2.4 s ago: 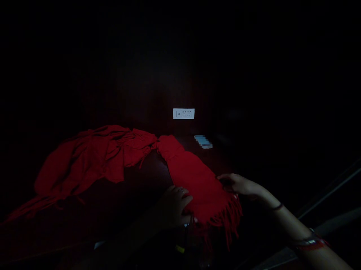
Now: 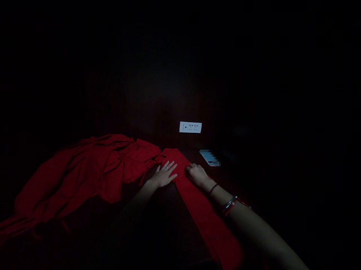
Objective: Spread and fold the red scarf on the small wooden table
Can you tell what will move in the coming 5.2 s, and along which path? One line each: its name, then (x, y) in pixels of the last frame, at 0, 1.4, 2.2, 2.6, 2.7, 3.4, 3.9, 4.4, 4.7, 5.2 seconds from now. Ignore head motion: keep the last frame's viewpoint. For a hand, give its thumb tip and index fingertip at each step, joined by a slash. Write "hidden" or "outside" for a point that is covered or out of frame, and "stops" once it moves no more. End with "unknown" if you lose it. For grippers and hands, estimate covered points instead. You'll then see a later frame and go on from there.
red fringed scarf: (177, 165) (175, 167) (155, 178) (153, 181) (154, 180) (155, 177) (155, 176) (157, 173) (157, 177) (153, 178)
left hand: (176, 175)/(177, 165) (169, 170)/(167, 167) (135, 180)/(136, 169) (149, 193)/(147, 198) (161, 197)/(156, 204) (150, 192)/(156, 190) (154, 187)/(157, 185) (160, 184)/(157, 181) (160, 195)/(154, 197) (146, 192)/(143, 194)
right hand: (187, 171)/(187, 171) (185, 177)/(184, 167) (176, 221)/(166, 199) (177, 214)/(169, 200) (178, 213)/(172, 203) (174, 212)/(165, 215) (172, 214)/(166, 217) (177, 211)/(174, 189) (182, 214)/(182, 185) (185, 218)/(184, 187)

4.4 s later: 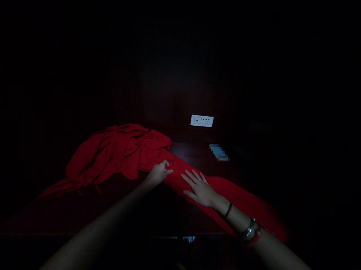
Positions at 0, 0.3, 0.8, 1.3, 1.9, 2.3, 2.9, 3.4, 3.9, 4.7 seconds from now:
red fringed scarf: (168, 160) (168, 163) (165, 164) (165, 161) (168, 167) (160, 161) (155, 160) (155, 157) (153, 158) (152, 159)
left hand: (170, 169)/(167, 167) (170, 178)/(164, 180) (158, 175)/(156, 176) (174, 174)/(179, 166) (171, 162)/(172, 155) (151, 155)/(151, 158) (148, 153)/(147, 155) (148, 151)/(146, 150) (139, 166)/(138, 161) (140, 158)/(139, 161)
right hand: (184, 193)/(182, 176) (188, 196)/(190, 172) (190, 200)/(191, 174) (187, 190)/(189, 168) (184, 182)/(189, 165) (169, 161)/(173, 152) (163, 149)/(162, 150) (163, 139)/(161, 135) (161, 144)/(156, 141) (161, 147)/(161, 140)

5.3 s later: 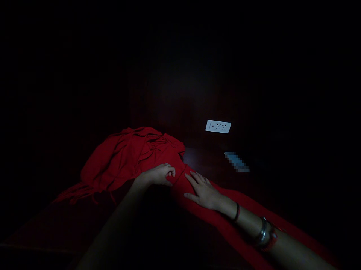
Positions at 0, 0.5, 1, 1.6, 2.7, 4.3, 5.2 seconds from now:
red fringed scarf: (175, 167) (176, 166) (175, 169) (169, 171) (164, 165) stops
left hand: (170, 181)/(173, 177) (173, 174)/(175, 178) (164, 188)/(169, 191) (156, 188)/(157, 167) unknown
right hand: (185, 194)/(186, 173) (183, 206)/(181, 178) (183, 203)/(184, 179) (173, 197)/(174, 178) (164, 146)/(164, 146) (176, 160)/(175, 160) (178, 155)/(174, 153)

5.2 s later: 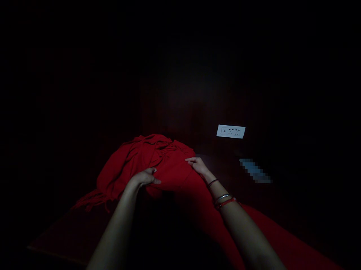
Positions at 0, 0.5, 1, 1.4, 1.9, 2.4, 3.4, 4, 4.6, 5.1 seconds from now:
red fringed scarf: (174, 172) (172, 170) (171, 172) (175, 176) (188, 189) (195, 202) (197, 196) (199, 198) (196, 193) (198, 196)
left hand: (162, 182)/(159, 172) (157, 174)/(157, 169) (153, 177)/(153, 174) (161, 171)/(155, 173) (182, 171)/(180, 164) unknown
right hand: (188, 163)/(184, 161) (183, 165)/(182, 155) (173, 204)/(170, 187) (208, 231)/(203, 194) (215, 219)/(211, 191) (249, 236)/(243, 211) (261, 209)/(255, 200) (246, 200)/(238, 192) (253, 236)/(247, 234) (243, 217)/(233, 200)

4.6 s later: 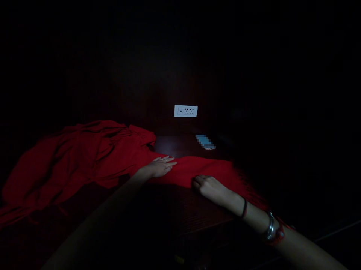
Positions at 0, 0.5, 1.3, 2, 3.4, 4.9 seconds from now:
left hand: (172, 167)/(177, 164) (173, 168)/(177, 160) (173, 175)/(172, 159) (174, 177)/(173, 159) (193, 191)/(193, 191) (191, 188)/(191, 188)
right hand: (199, 188)/(196, 188) (191, 178)/(186, 167) (186, 176)/(182, 168) (205, 186)/(200, 174) (234, 201)/(230, 201) (253, 202)/(252, 206)

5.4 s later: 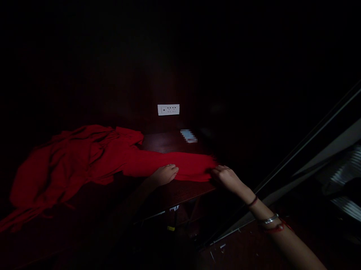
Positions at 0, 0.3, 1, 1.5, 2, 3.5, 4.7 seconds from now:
left hand: (176, 174)/(176, 174) (173, 176)/(174, 177) (170, 179)/(172, 181) (178, 184)/(180, 179) (182, 177)/(180, 176) (178, 179)/(181, 179) (177, 185)/(182, 177)
right hand: (213, 175)/(213, 176) (215, 181)/(213, 181) (215, 187)/(208, 185) (205, 187)/(203, 185) (208, 174)/(204, 174) (216, 178)/(213, 178) (204, 180)/(202, 179)

